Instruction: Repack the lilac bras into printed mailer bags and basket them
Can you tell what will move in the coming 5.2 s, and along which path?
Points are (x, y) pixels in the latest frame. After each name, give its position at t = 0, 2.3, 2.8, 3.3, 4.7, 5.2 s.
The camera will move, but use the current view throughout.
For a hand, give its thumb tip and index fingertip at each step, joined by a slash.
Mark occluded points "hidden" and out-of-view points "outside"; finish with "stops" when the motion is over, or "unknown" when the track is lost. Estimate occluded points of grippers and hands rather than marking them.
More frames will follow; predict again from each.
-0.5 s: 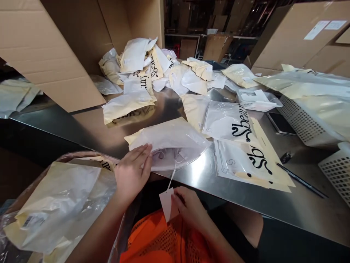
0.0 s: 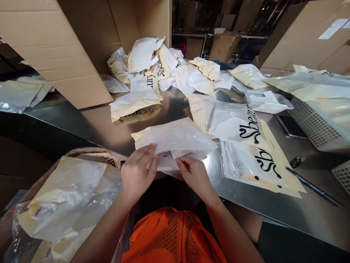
cream and translucent mailer bag: (174, 142) (218, 151) hidden hidden hidden hidden
printed mailer bag with handwriting: (235, 123) (235, 123) (235, 123) (235, 123) (238, 124) (216, 100)
right hand: (179, 161)/(177, 167) (239, 158)/(229, 153) unknown

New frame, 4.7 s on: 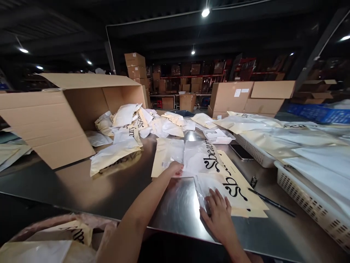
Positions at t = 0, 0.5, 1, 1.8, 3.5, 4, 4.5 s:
printed mailer bag with handwriting: (200, 157) (177, 144) (165, 162) (150, 183) (251, 154) (257, 157) (257, 157)
cream mailer bag with barcode sticker: (167, 156) (167, 156) (167, 156) (167, 156) (167, 156) (168, 158) (156, 159)
left hand: (183, 160)/(181, 162) (181, 110)/(180, 114) unknown
right hand: (201, 206)/(204, 199) (203, 207)/(204, 202) (197, 200)/(198, 193) (149, 212)/(145, 195) (269, 131)/(268, 132) (183, 172)/(184, 163) (178, 175)/(174, 167)

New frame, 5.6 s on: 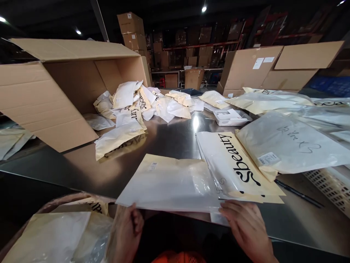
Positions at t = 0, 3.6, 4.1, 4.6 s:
cream mailer bag with barcode sticker: (172, 184) (80, 162) (36, 162) (115, 152)
left hand: (138, 200)/(135, 217) (30, 166)/(38, 166) (29, 150)/(32, 153) (108, 167)/(115, 167)

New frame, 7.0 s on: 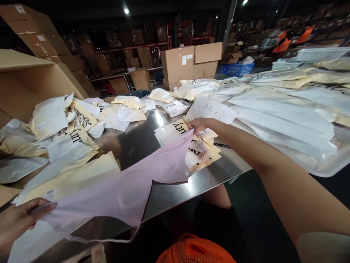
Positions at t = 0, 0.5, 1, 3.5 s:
cream mailer bag with barcode sticker: (74, 183) (74, 183) (74, 183) (126, 188)
lilac bra: (149, 175) (152, 171) (156, 170) (175, 193)
right hand: (195, 136)/(191, 132) (196, 129)/(199, 122) (167, 131)/(166, 121) (174, 196)/(172, 200)

